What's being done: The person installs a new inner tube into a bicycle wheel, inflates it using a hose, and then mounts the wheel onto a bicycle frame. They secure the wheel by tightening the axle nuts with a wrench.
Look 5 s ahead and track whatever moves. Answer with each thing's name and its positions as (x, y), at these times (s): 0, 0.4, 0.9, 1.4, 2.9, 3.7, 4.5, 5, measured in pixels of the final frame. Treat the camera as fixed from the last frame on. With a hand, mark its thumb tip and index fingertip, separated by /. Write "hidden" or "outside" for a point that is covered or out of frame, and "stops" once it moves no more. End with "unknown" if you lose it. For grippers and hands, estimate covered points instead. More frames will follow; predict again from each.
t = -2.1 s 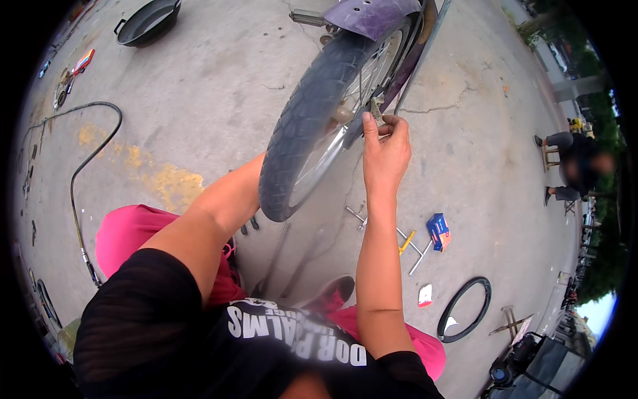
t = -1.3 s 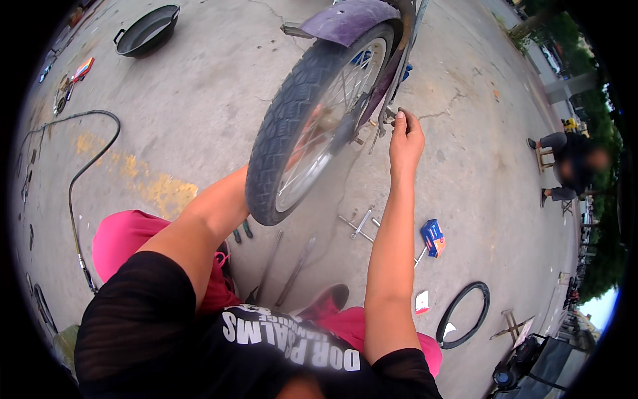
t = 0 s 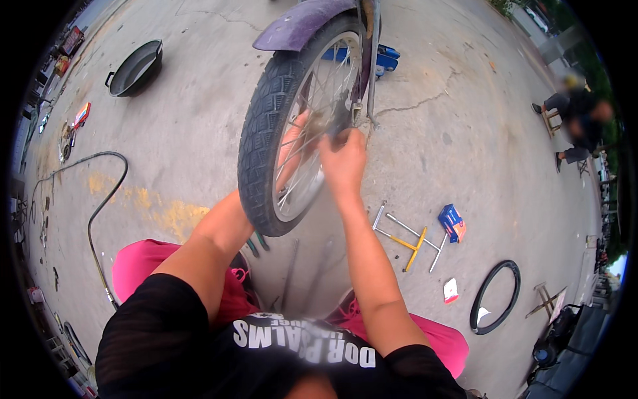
spoked bicycle wheel with black tire: (301, 125) (304, 122) (297, 119) (291, 114) (370, 140) (364, 136) (369, 139) (342, 96)
purple cycle frame with fork and fender: (341, 10) (341, 10) (341, 10) (341, 10) outside outside outside outside
left hand: (302, 111)/(314, 116) (300, 110)/(312, 115) (297, 108)/(310, 113) (303, 107)/(319, 112) (331, 114)/(338, 121) (326, 111)/(332, 119) (330, 113)/(337, 128) (317, 79)/(330, 87)
right hand: (326, 137)/(341, 137) (328, 135)/(342, 135) (325, 133)/(342, 131) (325, 137)/(355, 124) (376, 131)/(371, 133) (357, 133)/(366, 126) (371, 133)/(361, 133) (370, 94)/(347, 89)

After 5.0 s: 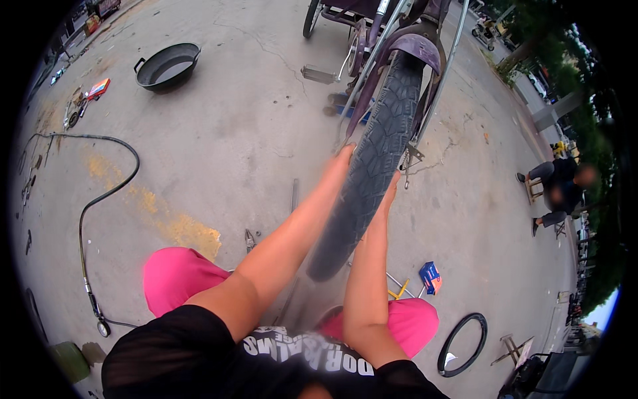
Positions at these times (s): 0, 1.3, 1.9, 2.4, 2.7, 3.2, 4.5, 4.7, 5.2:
spoked bicycle wheel with black tire: (371, 165) (263, 154) (269, 158) (264, 160) (262, 159) (255, 153) (268, 160) (263, 165) (257, 160)
purple cycle frame with fork and fender: (419, 35) (327, 50) (318, 63) stops
long silver metal stay rod: (449, 60) (449, 60) (449, 60) (449, 60) (449, 60) (337, 114) (335, 96) stops
left hand: (356, 146)/(363, 155) (268, 145)/(275, 160) (271, 142)/(279, 160) (272, 145)/(279, 159) (262, 145)/(276, 159) (250, 139)/(262, 158) (238, 103)/(260, 104) (237, 99)/(258, 101) (232, 102)/(249, 101)
right hand: (393, 168)/(375, 159) (308, 163)/(292, 163) (313, 159)/(295, 158) (314, 174)/(308, 174) (313, 186)/(313, 184) (326, 148)/(330, 147) (375, 187)/(373, 188) (353, 219)/(354, 223) (332, 239)/(336, 244)

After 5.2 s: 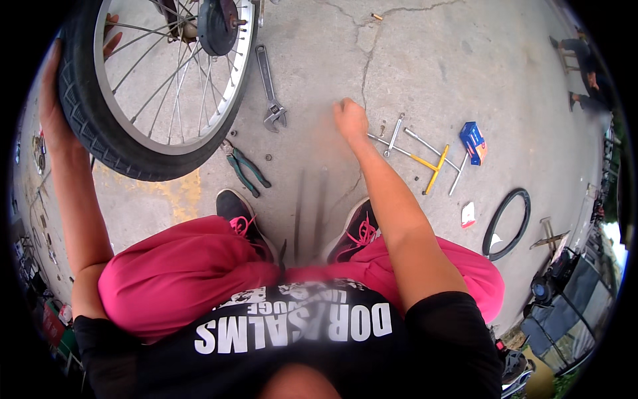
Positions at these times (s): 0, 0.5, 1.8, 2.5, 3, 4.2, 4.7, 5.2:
spoked bicycle wheel with black tire: (161, 60) (170, 60) (168, 39) (161, 28) (175, 26) stops
left hand: (69, 42)/(105, 12) (71, 38)/(111, 5) (87, 20)/outside unknown
right hand: (339, 108)/(347, 113) (387, 135)/(395, 138) outside outside outside outside outside outside

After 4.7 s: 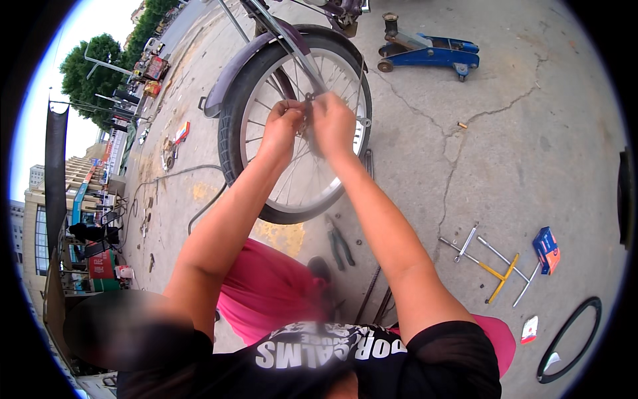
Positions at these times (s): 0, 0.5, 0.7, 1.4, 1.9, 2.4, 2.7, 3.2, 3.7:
long silver metal stay rod: (299, 55) (299, 55) (299, 55) (294, 52) (306, 52) (315, 75) (295, 93) (308, 91) (308, 91)
left hand: (297, 111)/(298, 105) (296, 112)/(296, 103) (297, 112)/(296, 103) (297, 105)/(298, 105) (210, 117)/(193, 109) (237, 131)/(240, 124) stops
right hand: (316, 102)/(319, 102) (311, 102)/(317, 103) (308, 112)/(311, 102) (309, 78)/(316, 77) (323, 80)/(326, 82) (354, 114)/(352, 113) (341, 162)/(342, 142) (350, 154)/(351, 130) (351, 143)/(351, 133)

